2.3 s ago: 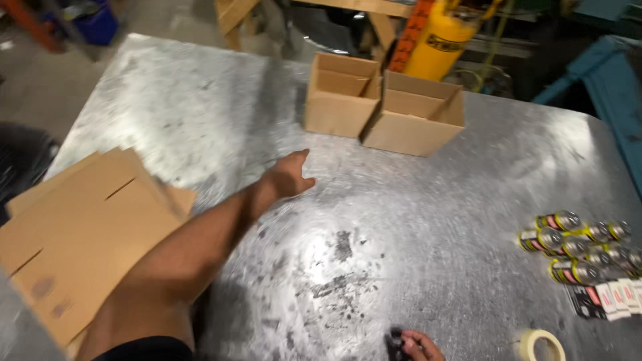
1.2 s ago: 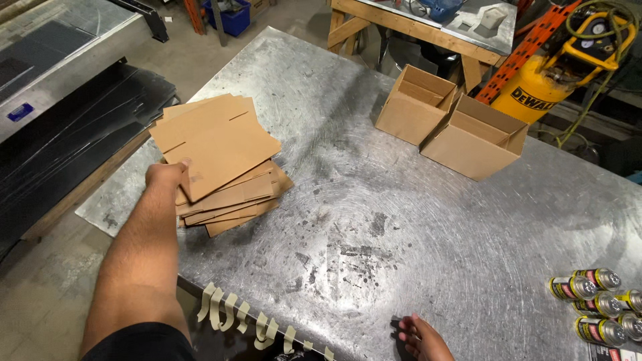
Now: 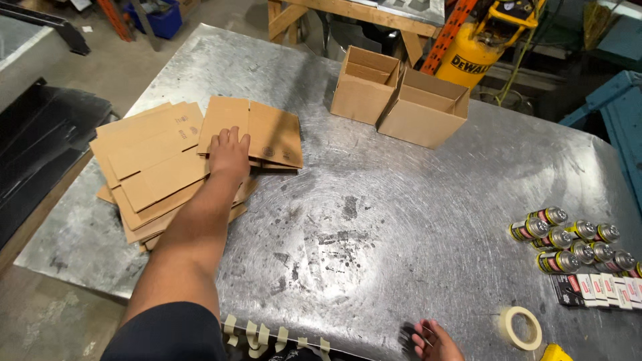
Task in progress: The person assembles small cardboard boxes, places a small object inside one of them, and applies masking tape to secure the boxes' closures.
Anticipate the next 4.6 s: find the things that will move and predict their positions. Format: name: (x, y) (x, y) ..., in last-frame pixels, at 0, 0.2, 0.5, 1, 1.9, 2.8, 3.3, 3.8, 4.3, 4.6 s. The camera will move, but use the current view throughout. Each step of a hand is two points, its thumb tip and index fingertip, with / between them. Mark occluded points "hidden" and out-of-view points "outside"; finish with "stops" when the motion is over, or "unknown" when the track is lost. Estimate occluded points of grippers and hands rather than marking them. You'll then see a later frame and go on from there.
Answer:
small brown cardboard box: (251, 133) (252, 133) (280, 128) (376, 181) (439, 269) (438, 292) (419, 314) (422, 315) (433, 303) (441, 305)
left hand: (240, 157)/(245, 144) (241, 150)/(253, 135) (246, 135)/(262, 113) (338, 194)/(351, 185) (406, 255)/(383, 235) (411, 287)/(398, 277) (480, 321)/(476, 295) (419, 303)/(406, 281) (403, 283)/(405, 258) (424, 294)/(428, 259)
right hand: (433, 319)/(423, 322) (408, 303)/(397, 305) (382, 272)/(371, 273) (442, 231)/(461, 212) (477, 289)/(471, 278) (474, 296)/(478, 289) (441, 345)/(483, 287) (432, 332)/(478, 283) (441, 348)/(477, 285) (455, 341)/(454, 290)

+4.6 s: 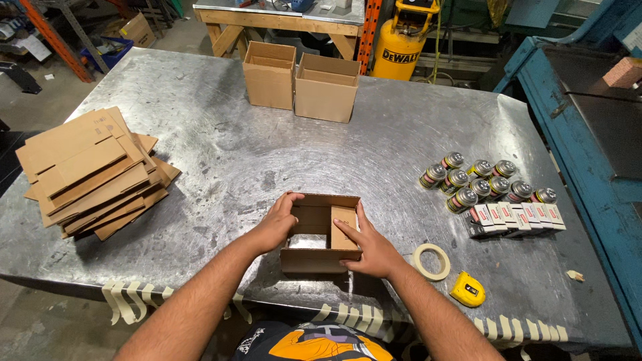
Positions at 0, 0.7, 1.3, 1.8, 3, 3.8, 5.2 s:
small brown cardboard box: (320, 235) (323, 238) (324, 237) (319, 224) (316, 221) (317, 248) (317, 248)
left hand: (294, 222)/(304, 196) (291, 218)/(299, 201) (313, 272)/(336, 216) (316, 251)/(332, 207) (337, 253)/(335, 215) (311, 330)/(300, 320) (269, 335)/(266, 338)
right hand: (342, 267)/(335, 222) (340, 249)/(354, 222) (333, 260)/(343, 223) (324, 252)/(334, 209) (366, 302)/(368, 295) outside outside/(344, 358)

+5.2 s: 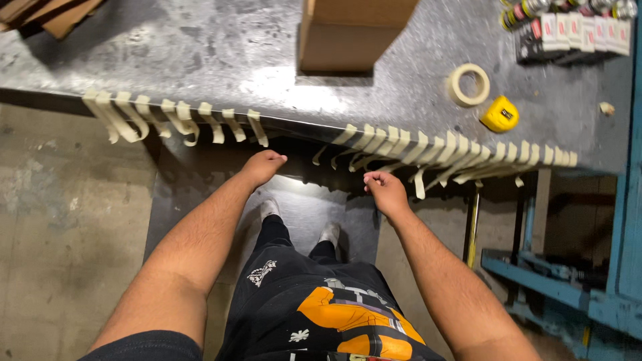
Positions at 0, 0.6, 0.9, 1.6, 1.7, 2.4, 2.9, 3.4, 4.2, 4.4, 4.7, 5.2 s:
small brown cardboard box: (349, 32) (349, 32) (349, 32) (349, 32) (349, 32) (349, 32) (349, 32) (349, 32) (361, 10) (362, 12) (358, 16) (354, 14)
strip of masking tape: (413, 152) (413, 152) (413, 152) (413, 152) (406, 152) (410, 165) (409, 162) (438, 168) (444, 44) (436, 48) outside outside
left hand: (288, 157)/(283, 161) (343, 173)/(340, 174) (367, 181)/(364, 178) (412, 179)/(393, 166) (415, 173)/(391, 165) (402, 167)/(401, 164) (410, 172)/(399, 164) (419, 196)/(413, 185) (352, 23)/outside (355, 16)/outside (352, 15)/outside (345, 10)/outside
right hand: (366, 181)/(363, 178) (420, 225)/(418, 221) (432, 238)/(430, 233) (431, 264)/(428, 260) (433, 272)/(429, 269) (436, 209)/(426, 204) (417, 144)/(415, 142) (453, 136)/(452, 137) (440, 20)/(440, 20) (431, 12)/(430, 12) outside outside

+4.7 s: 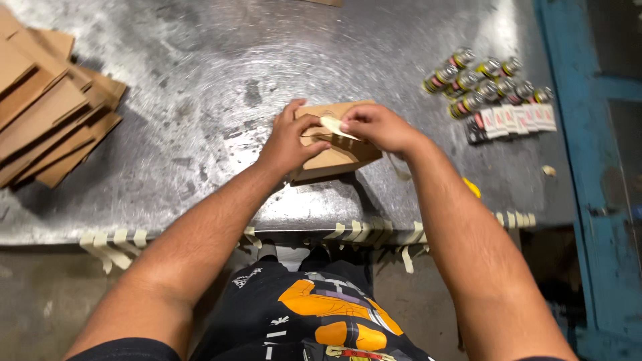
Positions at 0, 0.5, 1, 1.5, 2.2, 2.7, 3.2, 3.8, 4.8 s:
strip of masking tape: (363, 138) (323, 133) (342, 121) (412, 122) (390, 135) (350, 132) (317, 133) (310, 134) (305, 133)
left hand: (330, 149)/(321, 126) (325, 152)/(303, 124) (334, 164)/(313, 118) (323, 154)/(315, 124) (325, 150)/(314, 121) (322, 146)/(314, 120) (324, 149)/(311, 124) (324, 149)/(312, 121) (302, 131)/(299, 141)
right hand: (342, 128)/(341, 128) (307, 135)/(306, 134) (320, 107)/(316, 107) (407, 117)/(403, 117) (381, 130)/(378, 129) (332, 122)/(328, 121) (309, 134)/(313, 124) (305, 135)/(315, 121) (302, 137)/(322, 132)

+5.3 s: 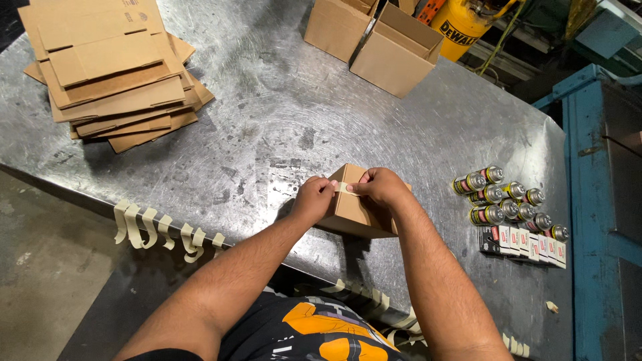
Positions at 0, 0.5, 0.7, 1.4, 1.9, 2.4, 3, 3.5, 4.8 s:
strip of masking tape: (347, 189) (350, 190) (354, 191) (381, 197) (380, 199) stops
left hand: (334, 182)/(333, 193) (333, 190)/(319, 196) (347, 186)/(338, 156) (374, 214)/(372, 171) (373, 212)/(371, 182) (372, 212)/(370, 181) (372, 213)/(370, 181) (371, 214)/(369, 182) (378, 202)/(342, 159)
right hand: (350, 191)/(360, 191) (352, 190)/(362, 190) (352, 192)/(361, 192) (413, 202)/(409, 200) (410, 207)/(410, 203) (399, 210)/(402, 208) (405, 210)/(410, 209) (395, 207)/(401, 212) (383, 201)/(397, 200)

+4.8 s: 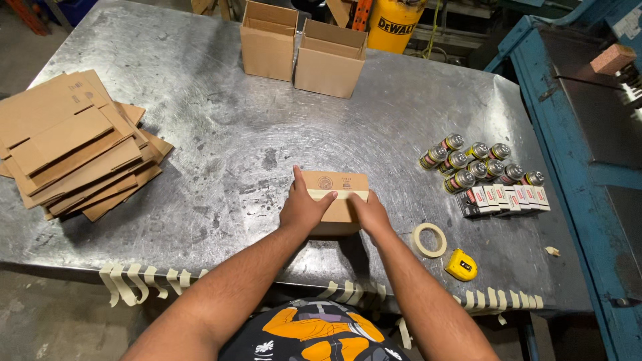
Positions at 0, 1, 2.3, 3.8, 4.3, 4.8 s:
small brown cardboard box: (333, 201) (333, 204) (341, 168) (346, 163) stops
small metal can with yellow label: (432, 157) (432, 157) (432, 157) (337, 170) (334, 171) (341, 166)
left hand: (335, 195)/(294, 167) (297, 184)/(309, 193) (322, 168)/(310, 161) (324, 181)/(319, 155) (323, 176)/(319, 152) (328, 173)/(326, 148)
right hand: (340, 193)/(359, 189) (373, 194)/(363, 203) (376, 176)/(375, 174) (349, 183)/(339, 163) (342, 180)/(333, 159) (377, 170)/(386, 162)

